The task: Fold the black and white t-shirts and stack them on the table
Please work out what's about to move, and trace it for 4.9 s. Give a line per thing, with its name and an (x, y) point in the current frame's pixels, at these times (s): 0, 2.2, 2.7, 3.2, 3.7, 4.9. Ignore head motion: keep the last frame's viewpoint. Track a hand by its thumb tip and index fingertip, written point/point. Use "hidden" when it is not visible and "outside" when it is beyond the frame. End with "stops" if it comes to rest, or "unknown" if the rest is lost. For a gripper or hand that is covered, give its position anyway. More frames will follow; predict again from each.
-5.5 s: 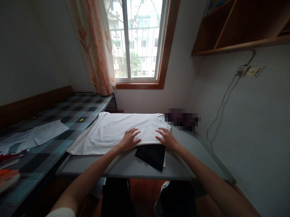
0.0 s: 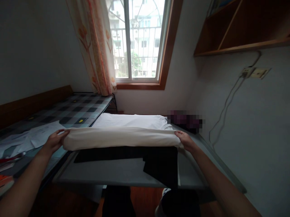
white t-shirt: (125, 133) (127, 132) (127, 132) (128, 131) (129, 136) (130, 136)
left hand: (71, 133)/(68, 131) (85, 130)/(82, 131) unknown
right hand: (172, 132)/(173, 133) (169, 133)/(171, 133) (175, 137)/(179, 141) (179, 136)/(181, 139) (186, 147)/(189, 150) (163, 138)/(162, 134)

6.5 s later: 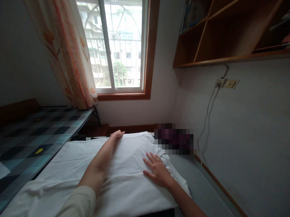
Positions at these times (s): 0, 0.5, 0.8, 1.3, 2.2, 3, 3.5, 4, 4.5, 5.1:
white t-shirt: (110, 171) (112, 170) (110, 174) (104, 177) (107, 174) (109, 173) (109, 174) (110, 173) (109, 174) (107, 174)
right hand: (143, 172)/(143, 159) (144, 172)/(142, 159) (144, 171)/(143, 159) (154, 148)/(153, 144) (150, 134)/(149, 131) (132, 143)/(134, 137) (135, 140)/(138, 135) (139, 140)/(142, 134) (140, 140)/(142, 134) unknown

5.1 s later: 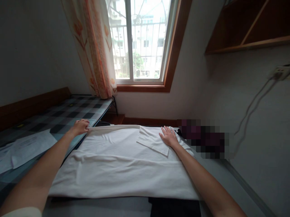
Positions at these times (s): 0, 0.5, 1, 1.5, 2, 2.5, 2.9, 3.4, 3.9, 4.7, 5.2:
white t-shirt: (127, 159) (127, 158) (128, 158) (130, 166) (129, 164) (131, 165) (129, 166) (129, 166) (130, 165) stops
left hand: (88, 130)/(86, 130) (85, 126)/(84, 125) (83, 126)/(84, 126) (62, 160)/(64, 158) (63, 163)/(66, 161) (87, 167)/(93, 160) (139, 163)/(141, 160) (142, 168)/(147, 165) (113, 155)/(113, 146) (106, 151)/(104, 144) (91, 141)/(92, 141)

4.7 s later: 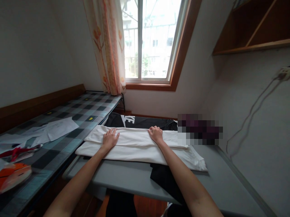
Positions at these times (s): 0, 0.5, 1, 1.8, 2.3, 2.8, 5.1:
white t-shirt: (135, 145) (136, 144) (137, 145) (137, 145) (138, 145) (137, 144) (148, 145)
left hand: (118, 133)/(117, 129) (107, 125)/(107, 125) (102, 127)/(101, 123) (124, 133)/(122, 127) (111, 128)/(108, 121) (116, 132)/(114, 126) unknown
right hand: (149, 130)/(149, 130) (168, 135)/(169, 130) (172, 133)/(171, 130) (171, 136)/(169, 134) (171, 136)/(170, 134) (165, 138)/(165, 133) (172, 139)/(171, 136)

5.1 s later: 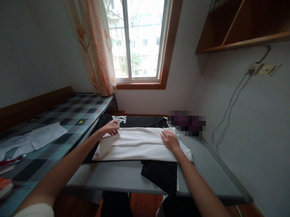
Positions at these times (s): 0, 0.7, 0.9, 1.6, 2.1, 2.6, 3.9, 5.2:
right hand: (162, 135)/(161, 132) (163, 135)/(161, 132) (159, 136)/(157, 135) (134, 145)/(128, 144) (138, 141)/(134, 142) stops

